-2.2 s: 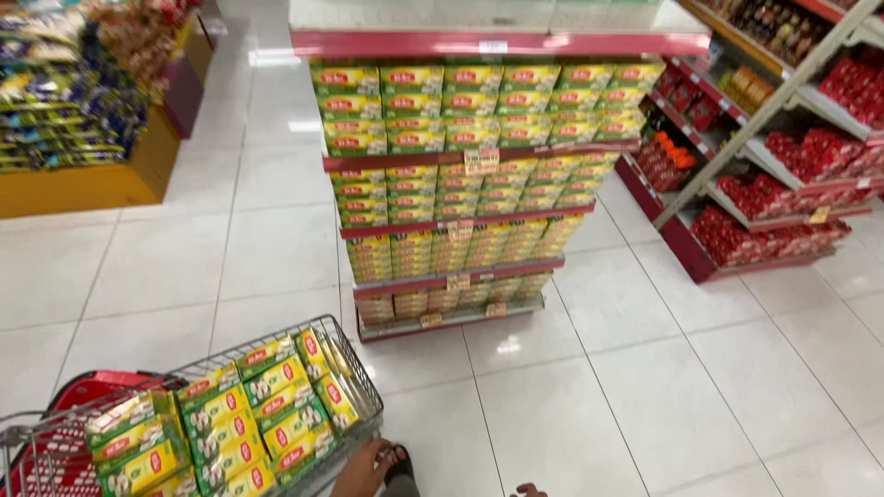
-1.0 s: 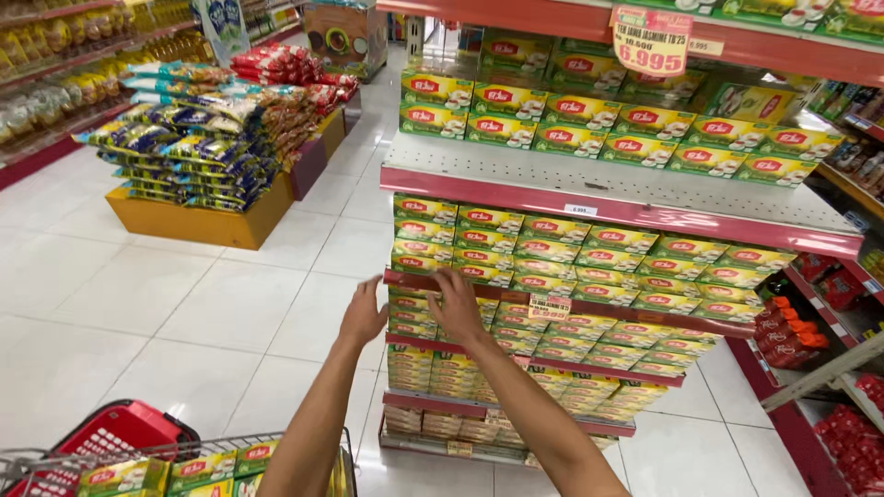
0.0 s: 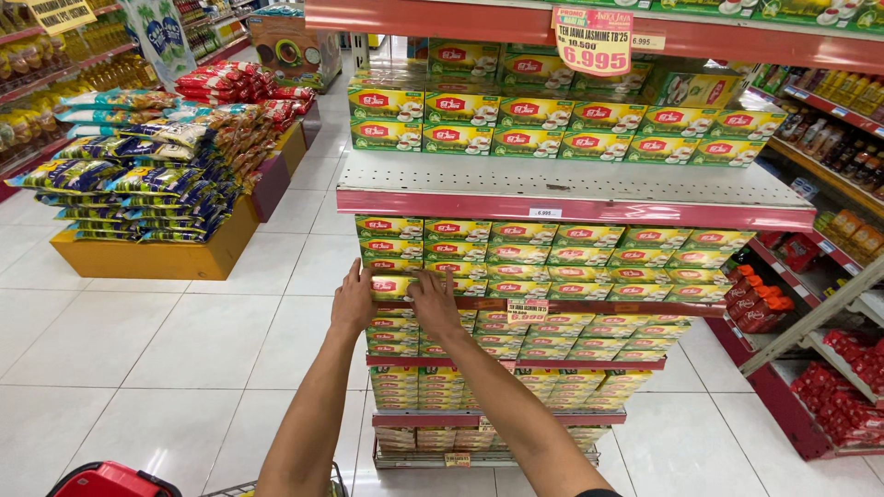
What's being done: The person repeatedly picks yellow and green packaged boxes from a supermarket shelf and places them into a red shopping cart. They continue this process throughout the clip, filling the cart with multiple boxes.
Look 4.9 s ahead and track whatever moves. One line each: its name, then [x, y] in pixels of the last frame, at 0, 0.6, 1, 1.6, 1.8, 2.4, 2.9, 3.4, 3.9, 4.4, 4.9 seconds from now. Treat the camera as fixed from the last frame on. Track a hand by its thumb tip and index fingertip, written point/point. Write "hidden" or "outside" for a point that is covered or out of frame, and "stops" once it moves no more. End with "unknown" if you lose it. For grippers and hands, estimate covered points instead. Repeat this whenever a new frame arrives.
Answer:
yellow and green tea box: [392, 287] [386, 428] outside outside outside outside outside outside outside stops
left hand: [375, 305]/[374, 272] [370, 449]/[359, 413] outside outside outside outside outside outside outside outside outside
right hand: [411, 297]/[412, 293] [411, 448]/[414, 408] outside/[413, 488] outside outside outside outside outside outside outside outside

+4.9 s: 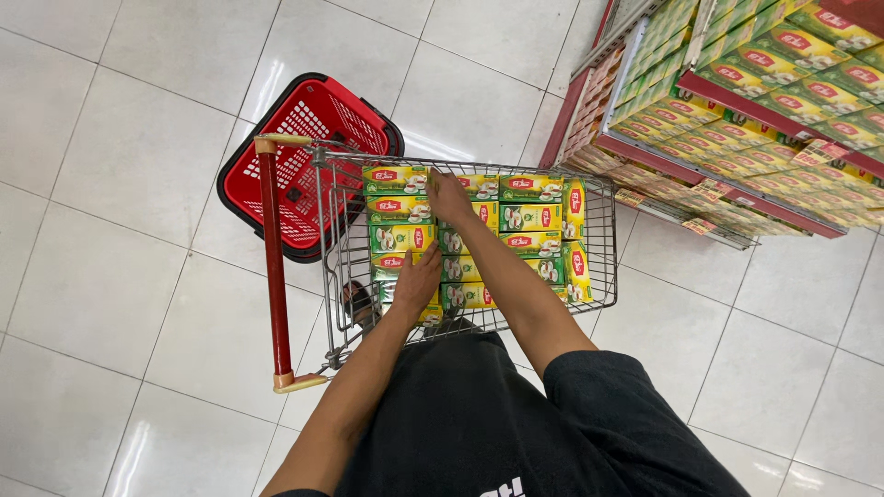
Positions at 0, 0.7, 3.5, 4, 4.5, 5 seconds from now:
left hand: [431, 272]/[440, 261] [432, 276]/[444, 259] [732, 228]/[737, 215] outside outside outside
right hand: [426, 189]/[430, 171] [445, 231]/[452, 215] outside outside outside outside

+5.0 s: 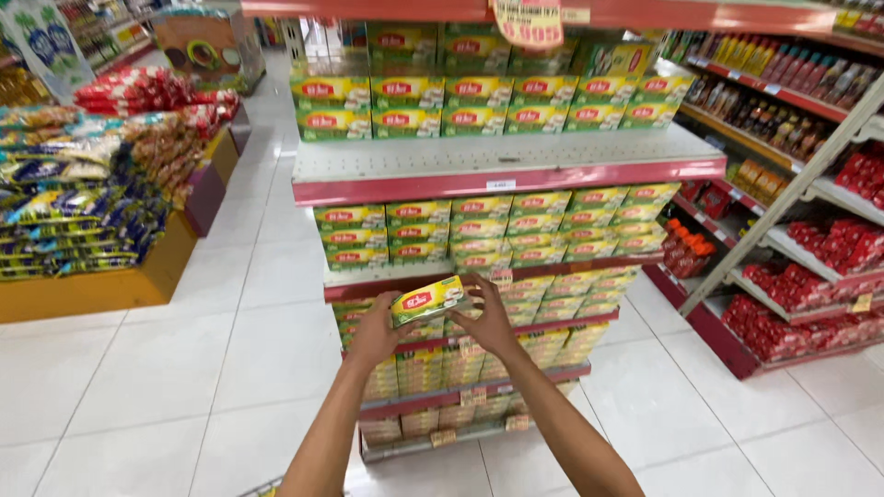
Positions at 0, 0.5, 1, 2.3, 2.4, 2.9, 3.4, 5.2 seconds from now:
yellow and green tea box: [427, 300] [462, 476] outside outside outside outside outside hidden
left hand: [415, 322]/[402, 291] [433, 472]/[424, 450] outside outside outside outside outside outside
right hand: [449, 316]/[468, 276] [508, 469]/[501, 442] outside outside outside outside outside outside

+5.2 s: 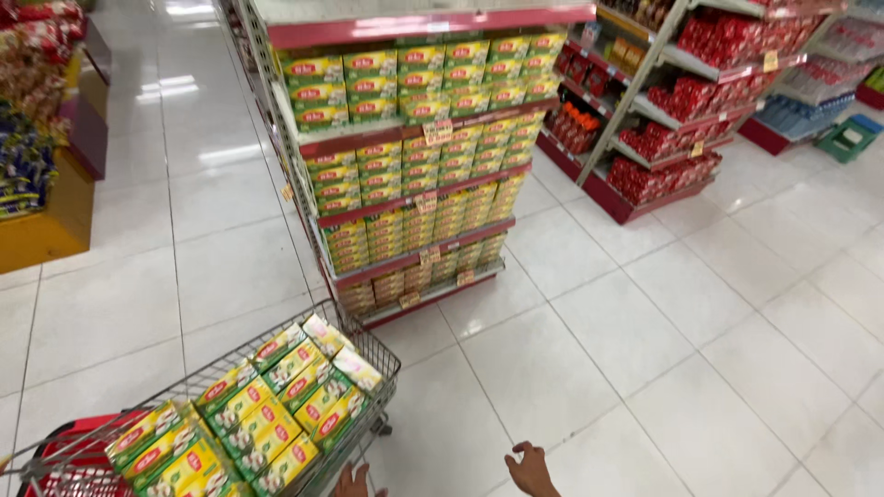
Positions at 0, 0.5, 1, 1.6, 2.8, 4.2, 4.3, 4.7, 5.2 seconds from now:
yellow and green tea box: [421, 109] [421, 109] [421, 109] [427, 117] [433, 145] [364, 465] [328, 487] outside outside
right hand: [505, 452]/[512, 449] [485, 328]/[487, 327] [468, 212]/[471, 204] [451, 123]/[447, 99] [454, 144]/[457, 124] [395, 452]/[368, 435] [357, 470]/[332, 449] outside outside

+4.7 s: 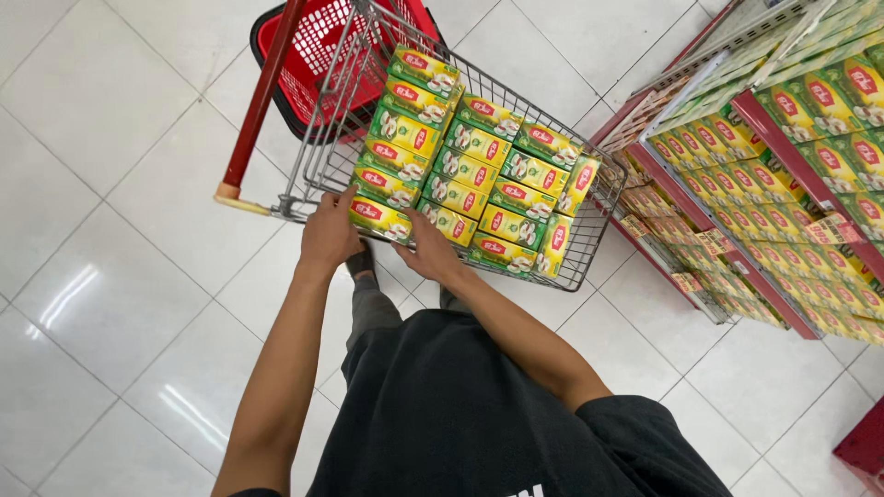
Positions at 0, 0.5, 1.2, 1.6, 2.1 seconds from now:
yellow and green tea box: [380, 218] [376, 217] [381, 212] [371, 209] [349, 192]
left hand: [350, 231]/[358, 189] [346, 212]/[355, 199] [359, 214]/[379, 190] [397, 222]/[410, 204] [411, 217]/[415, 196]
right hand: [393, 245]/[402, 209] [397, 229]/[402, 204] [387, 216]/[420, 208] [418, 234]/[427, 224] [450, 386]/[461, 389]

